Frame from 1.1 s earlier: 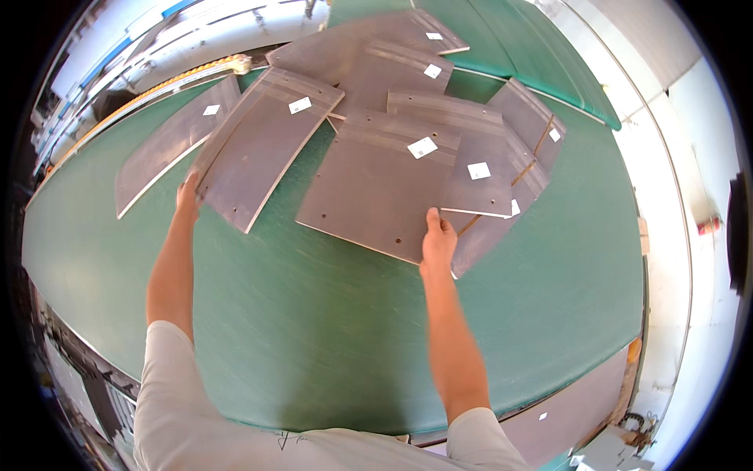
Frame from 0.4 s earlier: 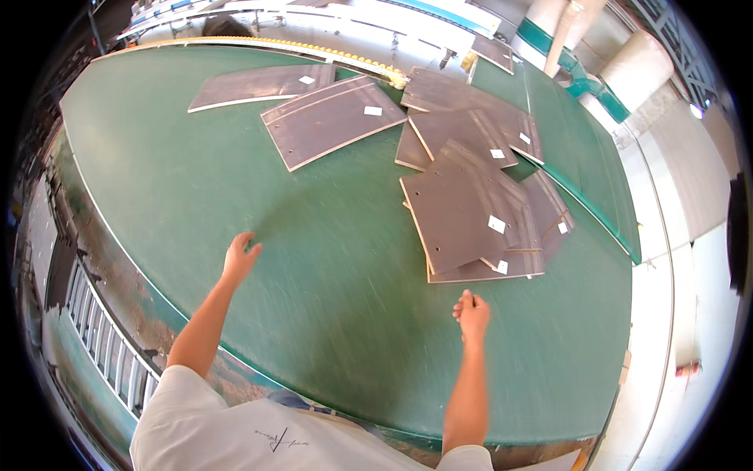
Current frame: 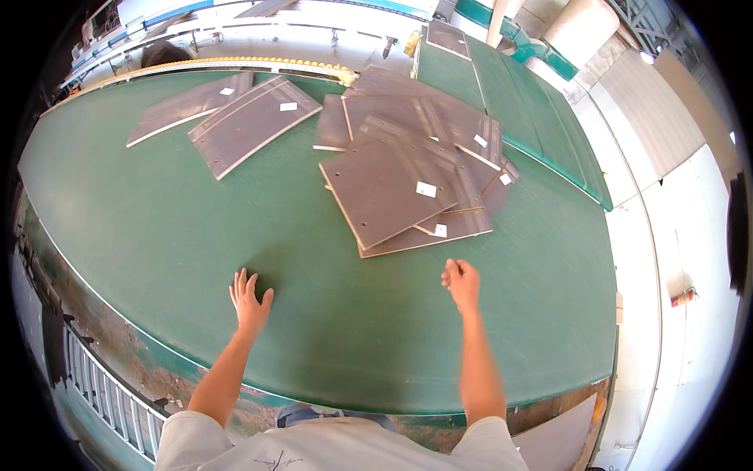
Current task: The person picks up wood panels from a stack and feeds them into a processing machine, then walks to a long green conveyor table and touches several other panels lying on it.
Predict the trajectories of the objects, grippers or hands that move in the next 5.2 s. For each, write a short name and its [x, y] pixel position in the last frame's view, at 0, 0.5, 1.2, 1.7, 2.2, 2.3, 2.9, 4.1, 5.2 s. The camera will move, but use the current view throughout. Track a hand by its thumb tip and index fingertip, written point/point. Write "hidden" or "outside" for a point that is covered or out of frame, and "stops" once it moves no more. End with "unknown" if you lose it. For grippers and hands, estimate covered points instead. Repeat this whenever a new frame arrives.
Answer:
left hand: [268, 290]/[253, 273] [265, 281]/[248, 269] [172, 422]/[168, 418] [154, 395]/[158, 395] [122, 379]/[126, 381] [113, 364]/[118, 366] [60, 307]/[62, 309] unknown
right hand: [450, 260]/[447, 269] [389, 288]/[387, 293] [181, 368]/[185, 367] [127, 322]/[131, 323] [76, 288]/[79, 289] [73, 281]/[76, 282] [38, 231]/[40, 232] unknown

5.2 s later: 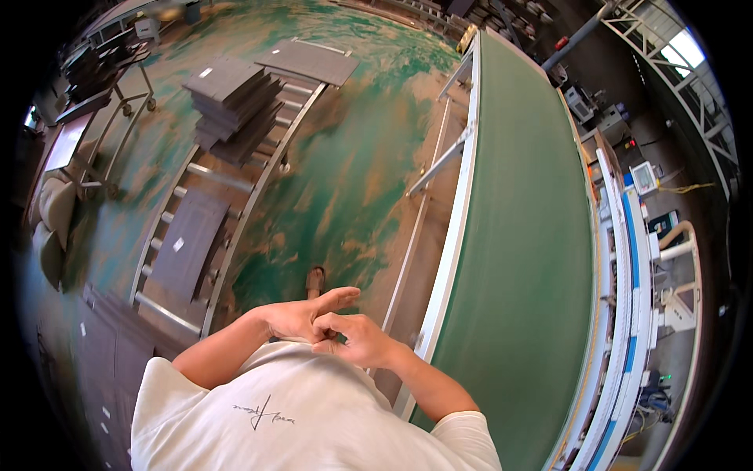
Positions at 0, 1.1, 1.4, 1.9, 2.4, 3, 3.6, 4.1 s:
left hand: [322, 348]/[356, 293] [428, 26]/[429, 28] [410, 26]/[408, 26] [399, 21]/[397, 22] [452, 8]/[451, 8] [494, 36]/[493, 37] [528, 70]/[527, 70] [564, 105]/[563, 105]
right hand: [317, 349]/[317, 332] [433, 30]/[434, 32] [459, 35]/[458, 37] [479, 24]/[479, 26] [491, 38]/[494, 39] [499, 42]/[502, 45] [534, 73]/[535, 74] [535, 72]/[533, 71]

